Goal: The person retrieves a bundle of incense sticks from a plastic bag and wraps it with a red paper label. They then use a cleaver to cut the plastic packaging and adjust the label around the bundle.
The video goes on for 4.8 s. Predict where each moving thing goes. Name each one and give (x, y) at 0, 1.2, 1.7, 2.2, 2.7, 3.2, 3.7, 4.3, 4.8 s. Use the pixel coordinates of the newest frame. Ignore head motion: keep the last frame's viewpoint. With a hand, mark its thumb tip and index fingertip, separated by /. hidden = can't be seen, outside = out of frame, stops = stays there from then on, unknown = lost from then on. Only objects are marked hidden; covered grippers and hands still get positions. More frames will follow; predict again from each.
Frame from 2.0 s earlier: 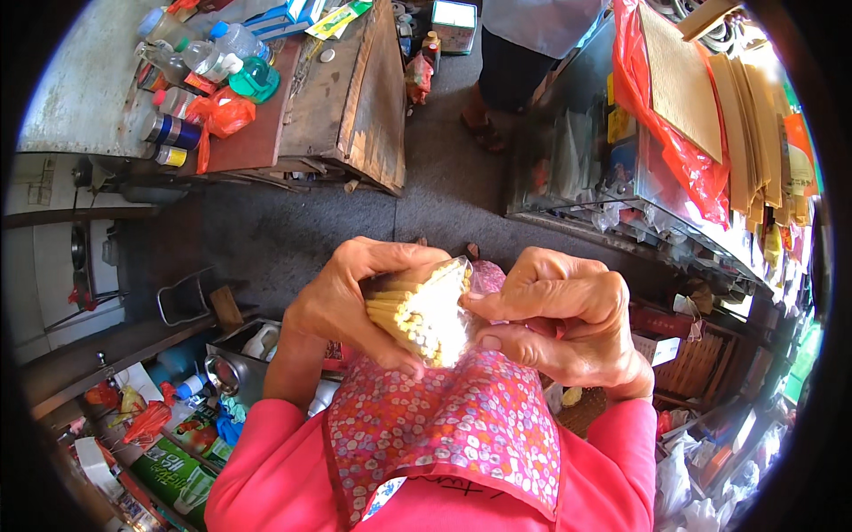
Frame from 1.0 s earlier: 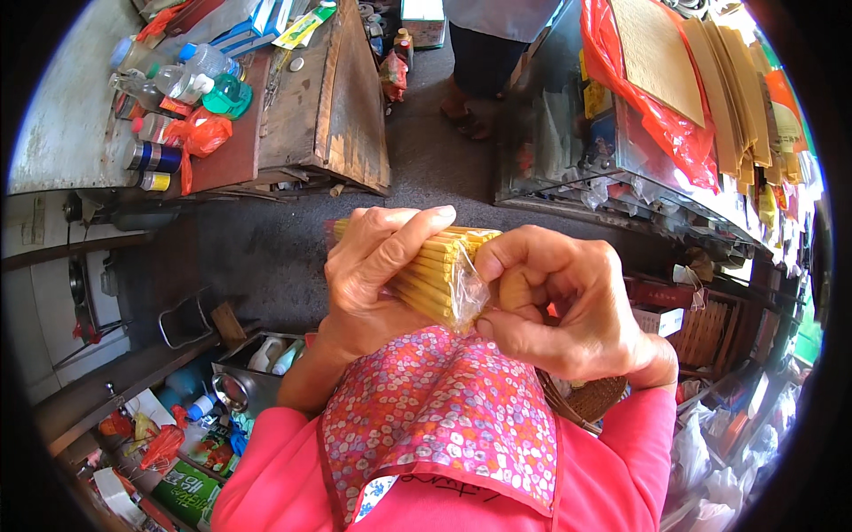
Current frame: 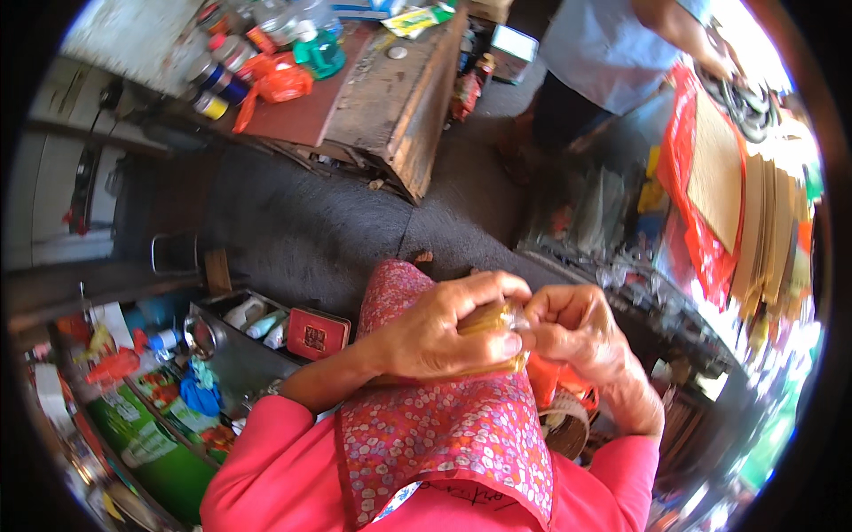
bundle of yellow incense sticks in plastic wrap with red label: (490, 326) (264, 347) (257, 311) (309, 272) (306, 248) (303, 213) (301, 164) (318, 111) (278, 56)
cleaver with wooden handle: hidden hidden hidden hidden hidden (346, 202) (406, 244) (420, 230) (388, 162)
left hand: (506, 350)/(521, 296) (287, 358)/(276, 347) (281, 341)/(273, 333) (309, 293)/(302, 294) (300, 272)/(301, 262) (226, 229)/(240, 207) (221, 150)/(235, 128) (271, 75)/(275, 69) (237, 39)/(240, 38)
right hand: (517, 336)/(525, 334) (282, 350)/(276, 337) (265, 320)/(255, 312) (380, 212)/(395, 207) (377, 180)/(388, 185) (348, 209)/(358, 225) (422, 278)/(427, 266) (452, 323)/(455, 287) (393, 270)/(409, 232)

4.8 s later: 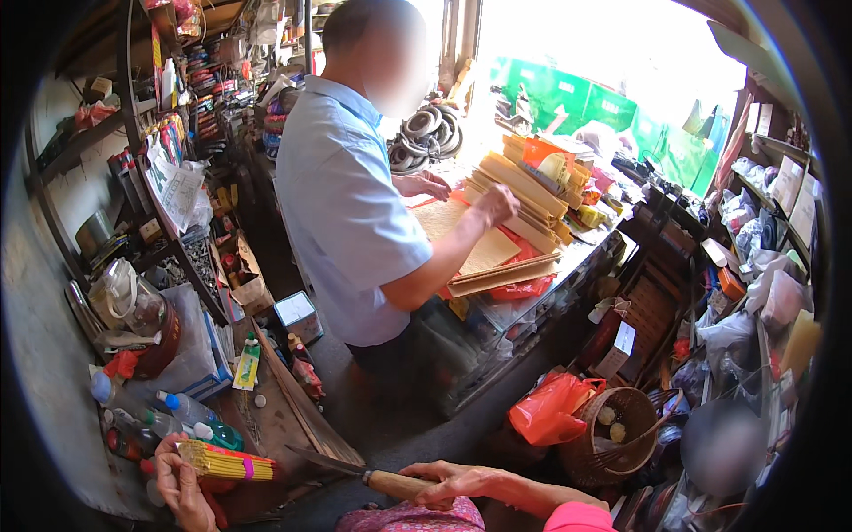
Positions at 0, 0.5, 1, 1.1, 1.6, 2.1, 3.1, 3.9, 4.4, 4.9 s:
bundle of yellow incense sticks in plastic wrap with red label: (229, 464) (224, 461) (222, 444) (225, 453) (242, 448) (243, 444) (246, 439) (244, 441) (260, 446) (259, 449)
cleaver with wooden handle: (343, 467) (322, 468) (348, 444) (348, 447) (353, 401) (346, 420) (372, 399) (359, 420) (352, 428) (361, 427)
left hand: (192, 467)/(193, 465) (197, 463)/(190, 463) (230, 453)/(211, 455) (238, 460)/(217, 461) (256, 458)/(231, 453) (250, 456)/(234, 449) (255, 451)/(232, 442) (242, 449)/(225, 430) (247, 445)/(241, 440) (249, 441)/(243, 439)
right hand: (416, 501)/(396, 482) (392, 500)/(373, 483) (412, 482)/(407, 484) (410, 489)/(407, 482) (449, 469)/(447, 454) (444, 481)/(445, 465) (474, 485)/(481, 469) (483, 497)/(502, 484) (490, 513)/(453, 494) (497, 500)/(475, 478)

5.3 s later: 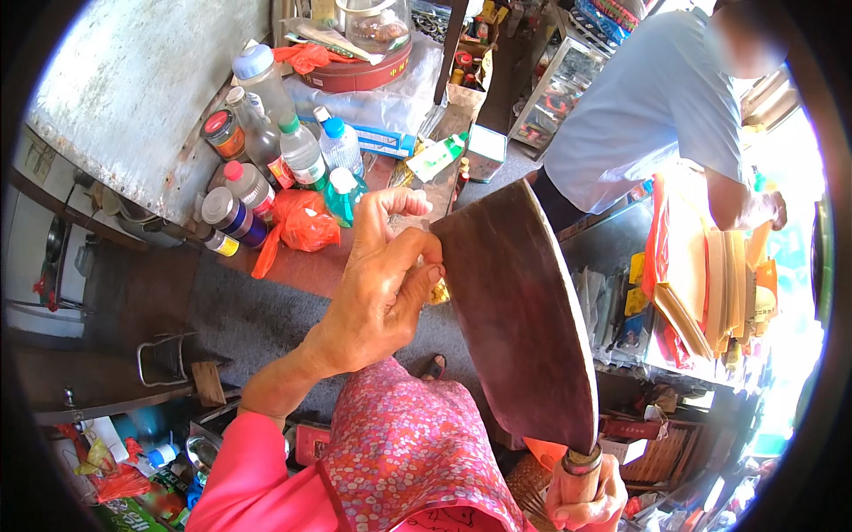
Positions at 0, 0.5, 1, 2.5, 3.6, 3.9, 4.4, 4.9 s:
bundle of yellow incense sticks in plastic wrap with red label: (438, 289) (403, 239) (326, 263) (326, 423) (471, 403) (440, 371) (457, 400) (503, 420)
cleaver with wooden handle: (522, 323) (594, 313) (466, 360) hidden hidden hidden hidden hidden
left hand: (430, 269)/(431, 261) (440, 273)/(384, 209) (369, 264)/(329, 236) (327, 428)/(325, 415) (449, 431)/(480, 379) (435, 406)/(458, 356) (442, 435)/(470, 391) (490, 457)/(509, 411)
right hand: (550, 498)/(563, 476) (572, 477)/(584, 473) (500, 415)/(509, 404) (389, 331)/(394, 325) (508, 417)/(507, 406) (495, 375)/(495, 365) (493, 407)/(491, 391) (542, 408)/(546, 402)

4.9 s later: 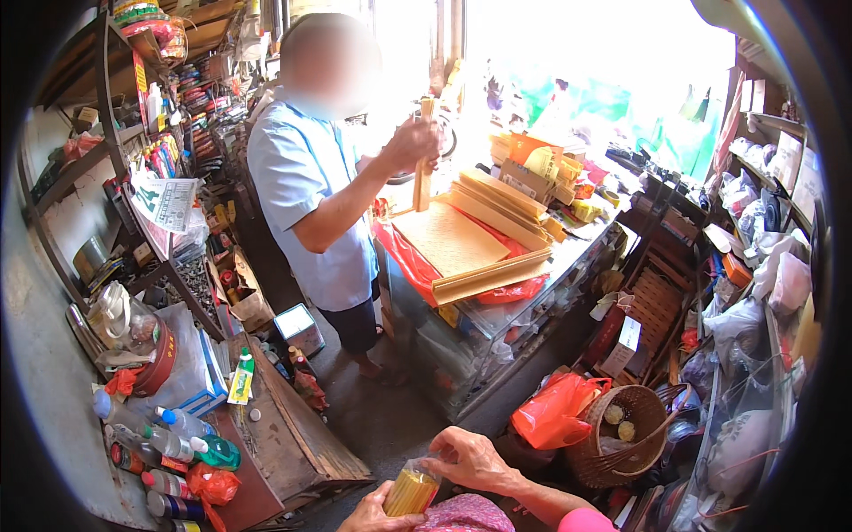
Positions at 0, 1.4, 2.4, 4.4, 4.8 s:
bundle of yellow incense sticks in plastic wrap with red label: (411, 492) (351, 490) outside (402, 479) (414, 473)
left hand: (427, 521)/(418, 482) (385, 517)/(351, 477) (374, 503)/(393, 511) outside/(328, 519) (354, 519)/(356, 485)
right hand: (426, 460)/(432, 453) (376, 480)/(376, 468) (390, 467)/(374, 470) (447, 422)/(435, 420) (449, 423)/(434, 423)

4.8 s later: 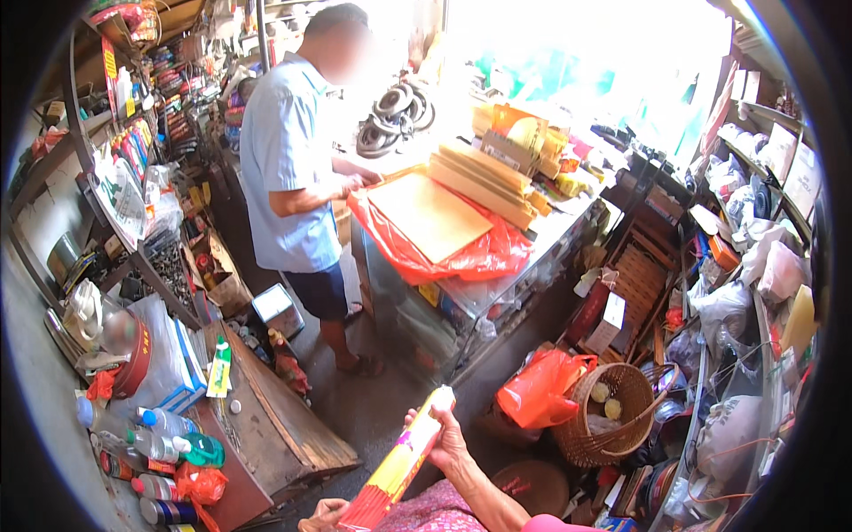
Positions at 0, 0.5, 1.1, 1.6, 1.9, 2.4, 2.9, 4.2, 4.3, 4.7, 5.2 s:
bundle of yellow incense sticks in plastic wrap with red label: (399, 463) (406, 452) (413, 451) (416, 448) (415, 448) (414, 443) (415, 448) (351, 478) (329, 468) (311, 462) (317, 468)
left hand: (342, 517)/(340, 479) (338, 510)/(350, 484) (332, 517)/(352, 497) (348, 520)/(365, 502) (357, 521)/(371, 503) (374, 526)/(385, 508) outside (324, 428)/(347, 413) (278, 413)/(310, 397) (243, 398)/(268, 385) (251, 410)/(281, 401)
right hand: (433, 408)/(417, 407) (444, 399)/(428, 400) (436, 404)/(424, 402) (430, 401)/(416, 392) (431, 398)/(415, 388) (427, 393)/(407, 378) (421, 403)/(400, 377) (352, 473)/(363, 420) (380, 490)/(385, 441) (387, 524)/(369, 472) outside/(373, 493)

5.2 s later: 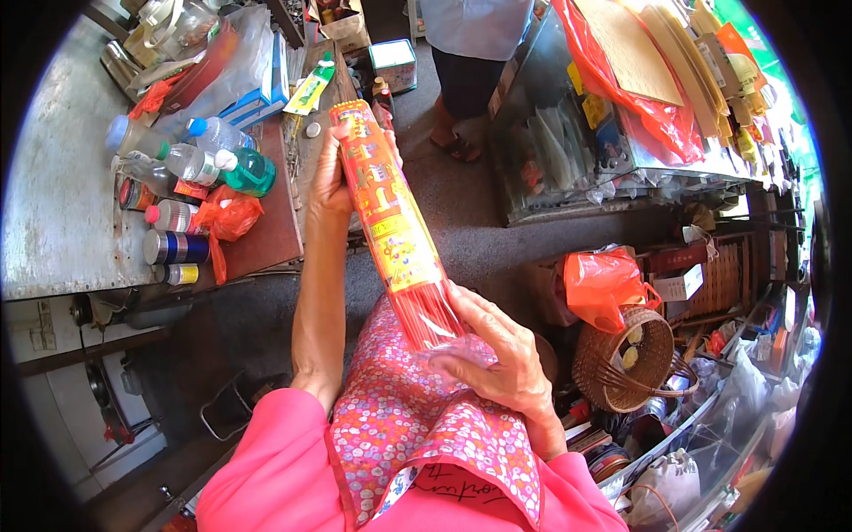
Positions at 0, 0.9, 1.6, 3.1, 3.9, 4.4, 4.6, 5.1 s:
bundle of yellow incense sticks in plastic wrap with red label: (394, 226) (393, 239) (405, 232) (434, 198) (415, 292) (383, 365) (388, 374) (405, 380)
left hand: (341, 126)/(385, 130) (355, 142)/(393, 143) (363, 139)/(399, 146) (461, 193)/(449, 166) (408, 332)/(439, 258) (387, 398)/(417, 340) (391, 405)/(416, 349) (395, 406)/(412, 357)
right hand: (439, 365)/(453, 291) (445, 378)/(452, 344) (449, 364)/(471, 308) (451, 369)/(462, 335) (505, 330)/(506, 246) (480, 398)/(474, 346) (489, 406)/(479, 355) (511, 411)/(503, 360)

